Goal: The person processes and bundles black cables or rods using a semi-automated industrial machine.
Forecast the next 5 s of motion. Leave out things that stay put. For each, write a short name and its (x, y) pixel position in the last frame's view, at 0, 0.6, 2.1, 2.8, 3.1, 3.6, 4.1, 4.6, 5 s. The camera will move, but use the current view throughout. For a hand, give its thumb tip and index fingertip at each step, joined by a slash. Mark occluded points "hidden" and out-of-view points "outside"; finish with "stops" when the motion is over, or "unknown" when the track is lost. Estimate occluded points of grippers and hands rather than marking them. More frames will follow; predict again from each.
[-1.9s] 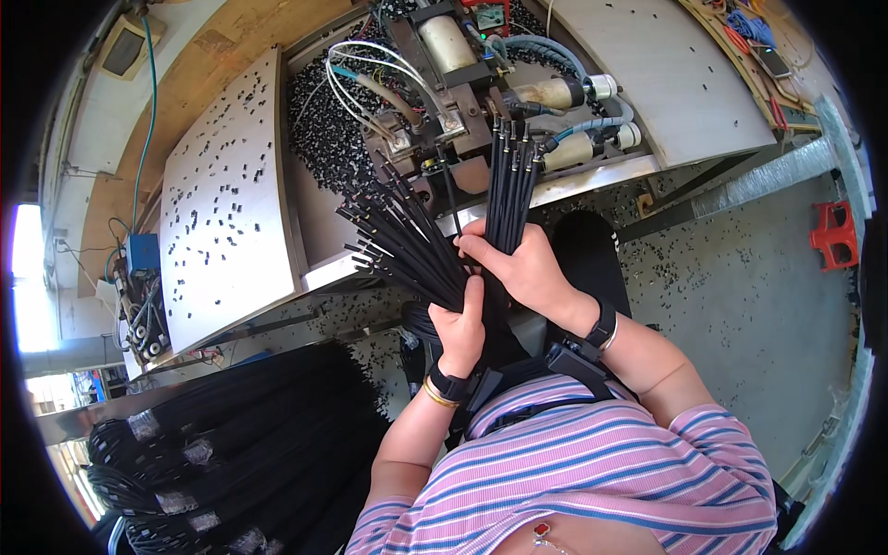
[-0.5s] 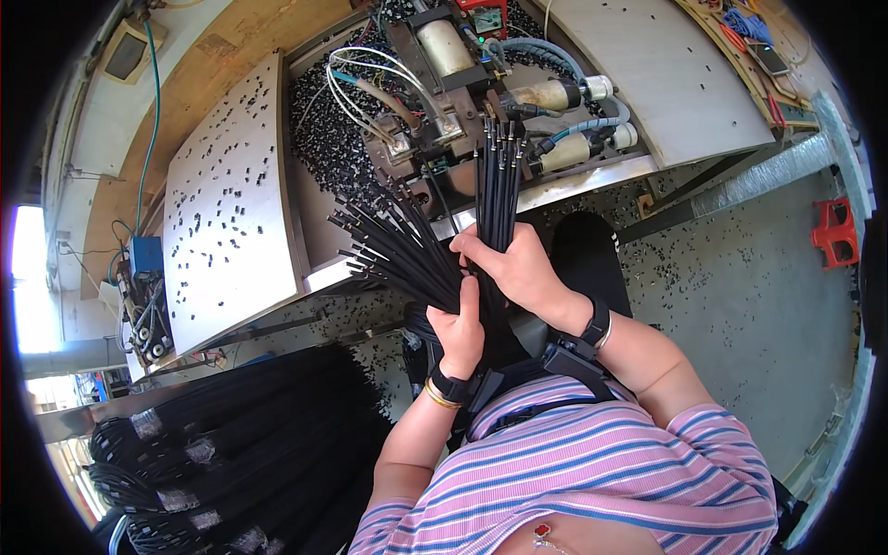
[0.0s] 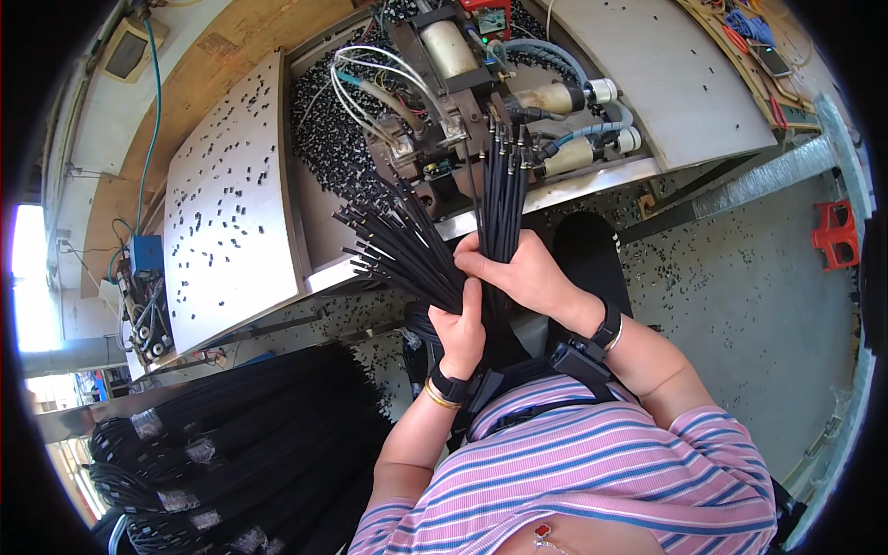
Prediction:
bundle of black cords with plain tips: (412, 253) (402, 245) (400, 241) (396, 234) (410, 243) (408, 272) (400, 270) (417, 263) (397, 238)
bundle of black cords with metal tips: (502, 203) (498, 191) (489, 184) (491, 182) (489, 191) (502, 214) (489, 208) (505, 209) (506, 183)
left hand: (469, 279)/(466, 261) (459, 272)/(459, 255) (454, 262)/(453, 244) (452, 261)/(457, 257) (463, 268)/(470, 262) (466, 294)/(469, 282) (458, 294)/(463, 282) (470, 287)/(473, 272) (454, 259)/(459, 246)
right hand: (461, 260)/(462, 256) (458, 240)/(457, 246) (450, 242)/(453, 244) (455, 224)/(455, 231) (454, 237)/(457, 242) (463, 261)/(464, 267) (453, 257)/(455, 267) (462, 270)/(465, 267) (456, 230)/(454, 233)

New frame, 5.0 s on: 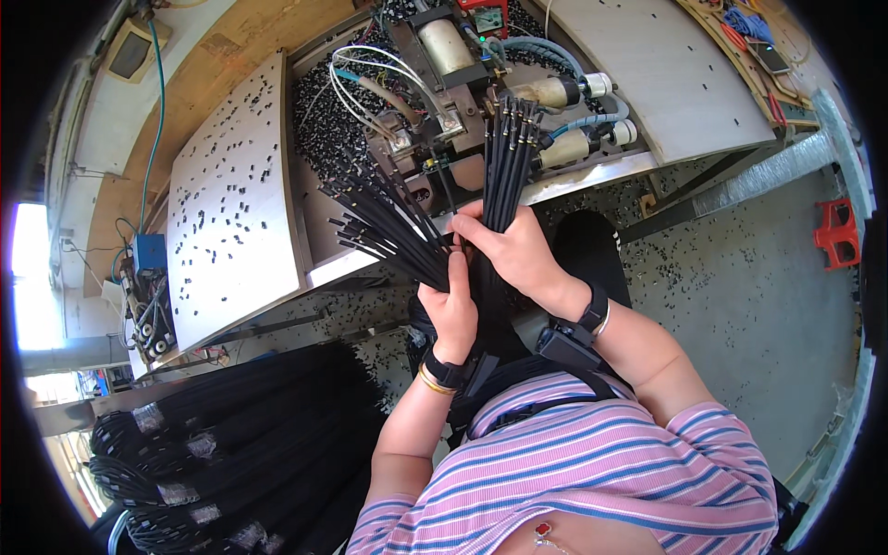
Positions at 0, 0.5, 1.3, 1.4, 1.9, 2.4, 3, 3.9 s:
left hand: (454, 255)/(459, 242) (449, 249)/(457, 237) (446, 246)/(445, 228) (449, 250)/(448, 232) (449, 255)/(454, 246) (442, 243)/(450, 242) (453, 251)/(454, 243) (462, 265)/(462, 251)

